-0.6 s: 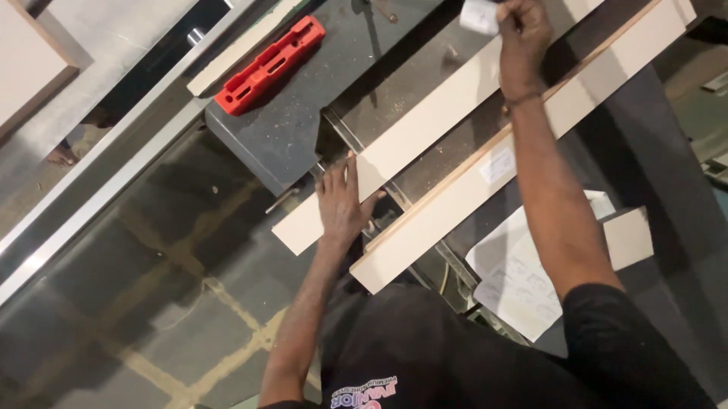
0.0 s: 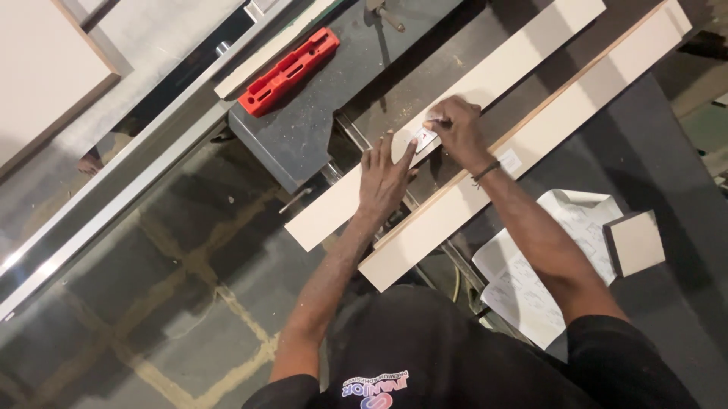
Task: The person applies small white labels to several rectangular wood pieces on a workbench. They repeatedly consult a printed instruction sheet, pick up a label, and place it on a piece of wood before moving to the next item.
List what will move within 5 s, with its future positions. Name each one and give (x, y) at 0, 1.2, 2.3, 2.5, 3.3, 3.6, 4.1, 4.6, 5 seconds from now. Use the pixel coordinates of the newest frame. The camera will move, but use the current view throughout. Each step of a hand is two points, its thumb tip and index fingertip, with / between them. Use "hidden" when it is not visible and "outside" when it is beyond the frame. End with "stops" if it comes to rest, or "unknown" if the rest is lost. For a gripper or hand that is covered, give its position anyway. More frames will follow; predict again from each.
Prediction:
small white label: (423, 136) (560, 200) (560, 200) (560, 200) (560, 200) (560, 200) (560, 200) (560, 200) hidden
long beige wood strip: (449, 114) (439, 120) (514, 151) (500, 153) (523, 142) (513, 149) (502, 149) outside hidden
left hand: (415, 173)/(416, 141) (368, 215)/(333, 170) (403, 256)/(378, 219) (372, 244)/(362, 229) (383, 234)/(383, 229) (394, 241)/(386, 230) (396, 254)/(401, 247) (624, 29)/(581, 69) (541, 189)/(530, 168)
right hand: (425, 121)/(433, 111) (389, 202)/(395, 167) (468, 189)/(515, 165) (452, 207)/(489, 192) (433, 228)/(438, 208) (429, 229)/(433, 213) (436, 241)/(440, 221) (526, 224)/(534, 209) (584, 291)/(580, 281)

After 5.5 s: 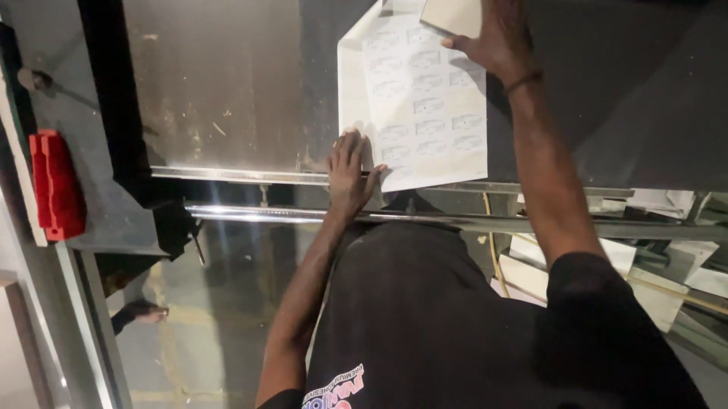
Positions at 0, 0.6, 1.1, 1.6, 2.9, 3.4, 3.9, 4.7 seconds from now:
printed label sheets: (415, 97) (419, 93) (405, 95) (398, 109) (405, 112) (478, 115) stops
small square wood block: (508, 22) (548, 50) (492, 144) (458, 79) (444, 71) hidden hidden (510, 90)
left hand: (387, 165)/(365, 133) (390, 151)/(351, 117) (381, 146)/(339, 118) (379, 145)/(341, 113) (373, 154)/(355, 136) (437, 147)/(418, 131) (388, 221)/(386, 216) (359, 245)/(361, 243)

